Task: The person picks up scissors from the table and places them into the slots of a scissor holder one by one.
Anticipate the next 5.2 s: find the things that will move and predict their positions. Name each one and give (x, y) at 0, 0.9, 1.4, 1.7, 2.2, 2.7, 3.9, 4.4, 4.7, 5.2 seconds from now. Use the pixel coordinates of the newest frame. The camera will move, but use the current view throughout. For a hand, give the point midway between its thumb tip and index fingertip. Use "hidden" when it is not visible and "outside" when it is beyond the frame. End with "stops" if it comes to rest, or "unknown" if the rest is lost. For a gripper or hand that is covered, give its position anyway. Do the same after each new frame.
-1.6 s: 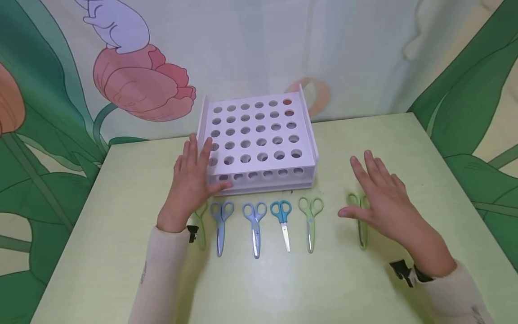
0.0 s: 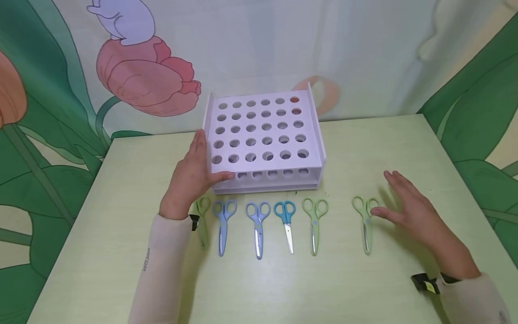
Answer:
light green scissors: (367, 221) (367, 221) (366, 221) (366, 222) (371, 209) (380, 203) (353, 136) (322, 132) (314, 137) (308, 142)
right hand: (369, 189) (363, 201) (363, 206) (366, 209) (376, 200) (380, 181) (369, 135) (334, 130) (323, 133) (317, 137)

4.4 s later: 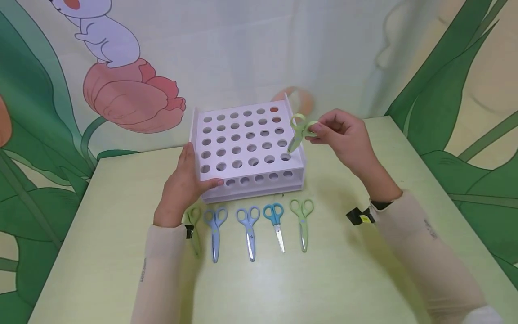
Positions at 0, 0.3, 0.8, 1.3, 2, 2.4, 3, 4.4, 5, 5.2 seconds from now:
light green scissors: (299, 134) (292, 140) (288, 145) (286, 150) stops
right hand: (309, 131) (300, 136) (295, 139) (292, 144) (289, 148) (292, 145) (313, 159) (301, 204) (303, 212) (306, 212)

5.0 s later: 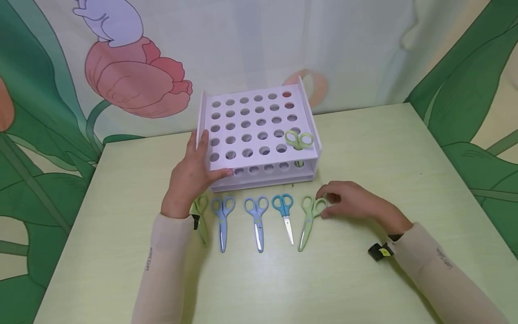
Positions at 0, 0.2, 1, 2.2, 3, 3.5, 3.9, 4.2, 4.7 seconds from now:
light green scissors: (310, 219) (312, 218) (317, 192) (317, 171) (299, 149) (298, 149) (295, 144) (289, 143) (277, 139)
right hand: (314, 205) (317, 205) (318, 182) (321, 158) (309, 141) (307, 143) (307, 139) (299, 138) (286, 134)

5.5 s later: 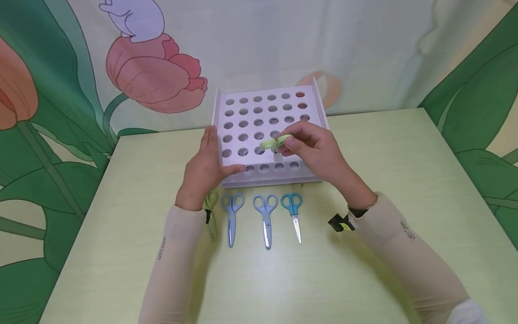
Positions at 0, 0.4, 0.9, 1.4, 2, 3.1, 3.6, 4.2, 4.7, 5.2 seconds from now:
right hand: (281, 143) (283, 142) (284, 138) (276, 141) (276, 143) (290, 160) (291, 182) (291, 197) (289, 199) (290, 204)

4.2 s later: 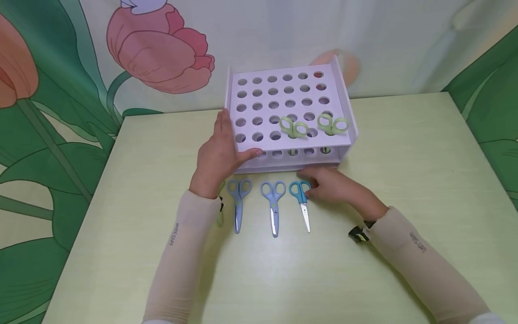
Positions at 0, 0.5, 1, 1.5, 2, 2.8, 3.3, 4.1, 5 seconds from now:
teal-handled scissors: (302, 202) (301, 202) (302, 208) (302, 204) (304, 203) (315, 192) (317, 169) (310, 128) (278, 112)
right hand: (300, 186) (298, 189) (299, 193) (304, 192) (305, 186) (313, 174) (318, 152) (317, 117) (285, 102)

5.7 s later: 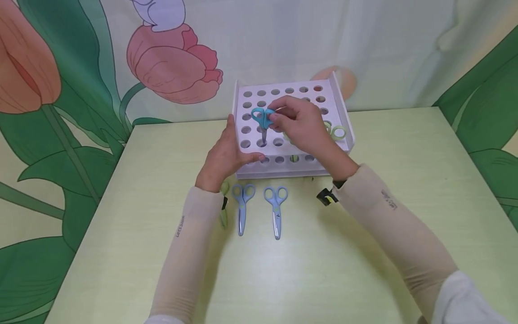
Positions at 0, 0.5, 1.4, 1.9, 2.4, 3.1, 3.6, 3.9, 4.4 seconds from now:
teal-handled scissors: (264, 124) (264, 124) (270, 116) (260, 131) (260, 141) stops
right hand: (269, 119) (270, 117) (280, 107) (265, 126) (263, 138) (264, 137) (279, 147) (284, 166) (283, 185)

